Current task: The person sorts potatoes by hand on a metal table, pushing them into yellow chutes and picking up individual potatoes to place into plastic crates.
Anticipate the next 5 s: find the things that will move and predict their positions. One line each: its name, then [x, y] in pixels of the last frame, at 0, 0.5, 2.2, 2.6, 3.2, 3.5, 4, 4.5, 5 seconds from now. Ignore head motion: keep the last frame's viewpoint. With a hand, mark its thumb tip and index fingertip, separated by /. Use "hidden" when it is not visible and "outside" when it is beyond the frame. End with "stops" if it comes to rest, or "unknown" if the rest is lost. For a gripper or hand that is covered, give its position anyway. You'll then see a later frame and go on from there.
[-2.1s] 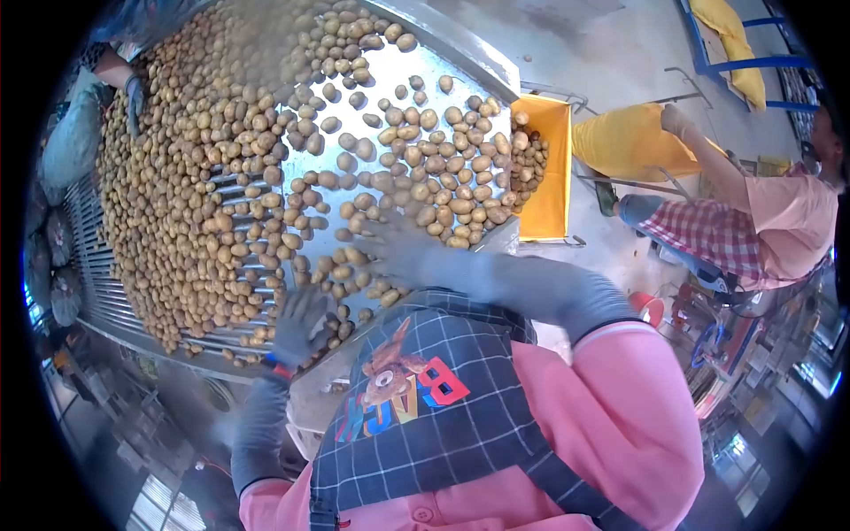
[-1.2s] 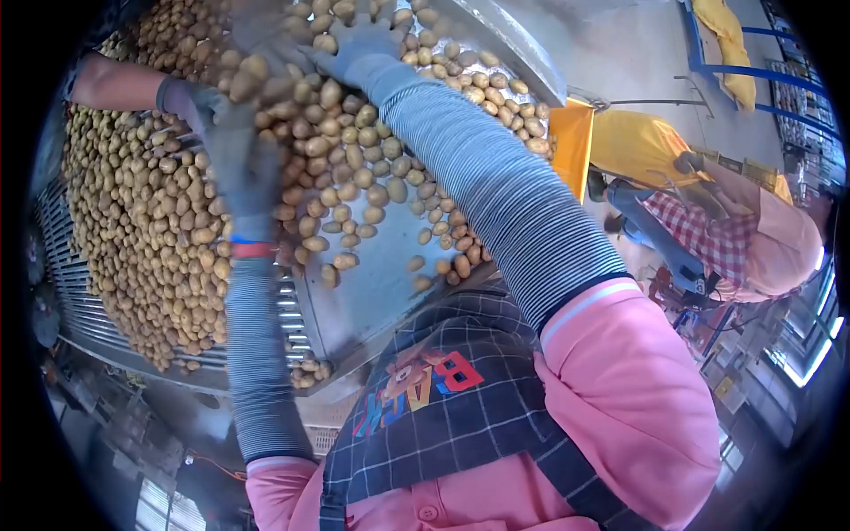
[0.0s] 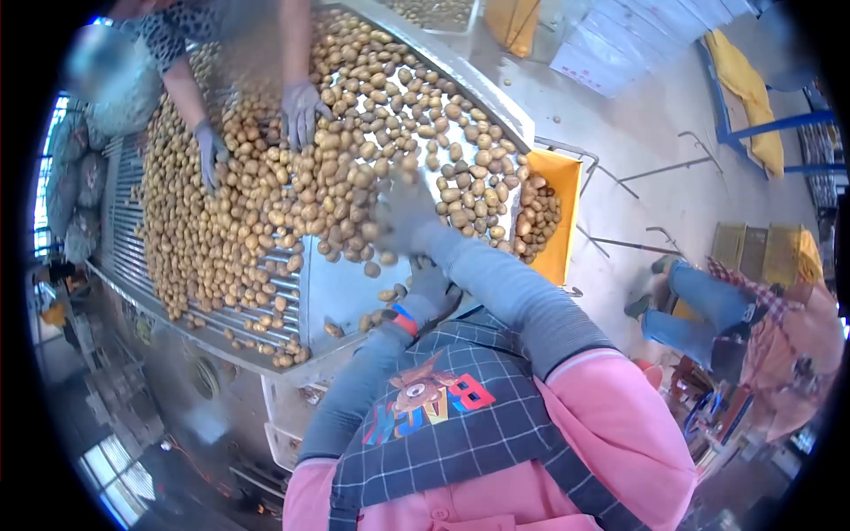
pile of potatoes: [372, 166] [396, 170] [371, 199] [361, 184] [374, 214] [365, 214] [372, 174] [368, 176] [382, 162]
left hand: [458, 291]/[454, 273] [325, 320]/[312, 306] [384, 308]/[352, 283] [294, 198]/[281, 186] [363, 293]/[352, 271] [373, 315]/[335, 290] [428, 275]/[432, 250] [306, 280]/[282, 268] [344, 251]/[321, 230]
right hand: [389, 233]/[387, 204] [443, 131]/[446, 99] [449, 170]/[445, 145] [447, 232]/[428, 214] [407, 199]/[395, 184] [415, 231]/[409, 211] [413, 205]/[410, 199] [415, 209]/[407, 201] [464, 167]/[465, 157]

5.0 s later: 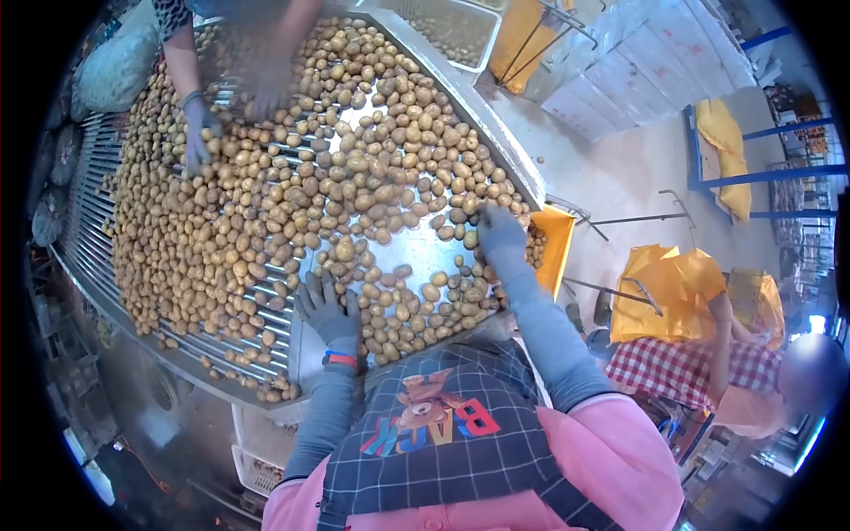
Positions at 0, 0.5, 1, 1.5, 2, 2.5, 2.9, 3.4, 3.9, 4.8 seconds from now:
pile of potatoes: [398, 206] [389, 201] [373, 225] [358, 227] [361, 226] [347, 218] [327, 224] [346, 266] [349, 285] [358, 255]
left hand: [348, 293]/[326, 271] [348, 294]/[325, 273] [345, 294]/[323, 274] [344, 294]/[323, 275] [345, 298]/[323, 279] [346, 298]/[324, 281] [346, 295]/[326, 278] [412, 351]/[398, 315] [437, 364]/[422, 329] [434, 401]/[387, 368]
right hand: [480, 222]/[480, 211] [426, 262]/[429, 252] [451, 247]/[455, 224] [422, 251]/[423, 242] [404, 270]/[395, 263] [438, 147]/[426, 158] [355, 212]/[366, 169] [430, 252]/[396, 238] [444, 276]/[390, 265] [449, 261]/[399, 261]

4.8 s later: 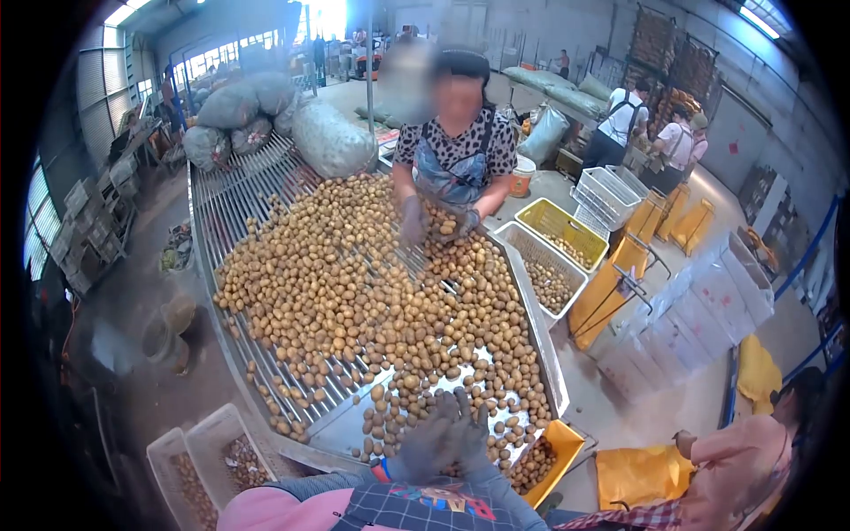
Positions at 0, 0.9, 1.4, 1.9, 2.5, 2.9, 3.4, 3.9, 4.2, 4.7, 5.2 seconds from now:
pile of potatoes: [458, 358] [440, 363] [459, 358] [483, 383] [478, 389] [481, 368] [478, 375] [481, 364] [455, 380] [456, 376] [467, 390]
brown potato: hidden hidden hidden hidden hidden hidden [487, 409] [554, 331] hidden hidden hidden
left hand: [454, 446]/[445, 408] [442, 459]/[448, 429] [370, 328]/[367, 308] [437, 452]/[442, 423] [384, 449]/[403, 413] [466, 435]/[475, 422] [393, 404]/[395, 378] [358, 435]/[359, 423] [368, 442]/[367, 429] [376, 448]/[375, 433] [398, 395]/[402, 363]
right hand: [489, 405]/[460, 393] [508, 410]/[509, 402] [432, 362]/[439, 347] [523, 430]/[522, 422] [500, 451]/[500, 440] [475, 362]/[487, 352] [488, 419]/[485, 415] [539, 319]/[547, 307] [453, 391]/[452, 389] [475, 376]/[477, 370] [447, 456]/[443, 441]

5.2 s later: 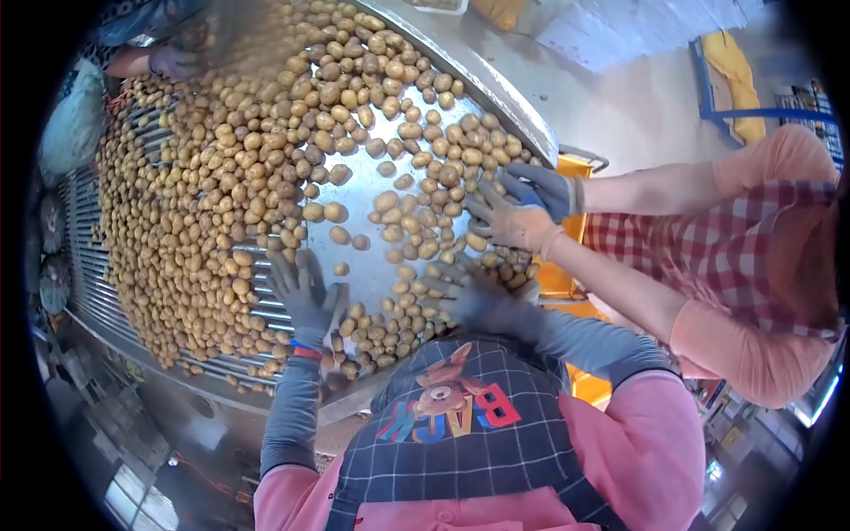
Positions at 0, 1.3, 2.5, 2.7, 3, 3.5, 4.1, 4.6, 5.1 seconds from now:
pile of potatoes: [405, 206] [432, 251] [306, 340] stops
small yellow potato: hidden hidden [336, 451] [333, 495] hidden hidden hidden hidden hidden
left hand: [336, 284]/[301, 252] [418, 270]/[408, 237] [325, 458]/[321, 447] [326, 485]/[321, 484] [303, 489]/[290, 470] [284, 379]/[306, 328] [291, 358]/[325, 312] [281, 366]/[301, 305] [260, 364]/[254, 307]
right hand: [447, 315]/[428, 300] [466, 245]/[464, 238] [381, 211]/[332, 223] [362, 237]/[311, 253] [387, 238]/[330, 249] [419, 238]/[355, 253] [414, 242]/[347, 261] [418, 237]/[352, 246] [386, 240]/[324, 230]

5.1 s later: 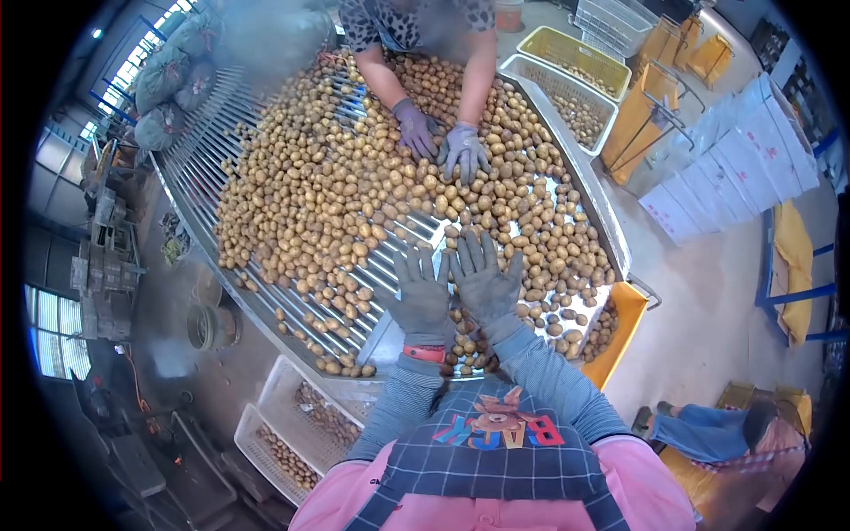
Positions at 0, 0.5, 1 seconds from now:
left hand: [370, 288]/[398, 249] [378, 269]/[400, 236] [359, 280]/[382, 242]
right hand: [524, 250]/[481, 232] [520, 234]/[484, 219] [526, 230]/[487, 215]

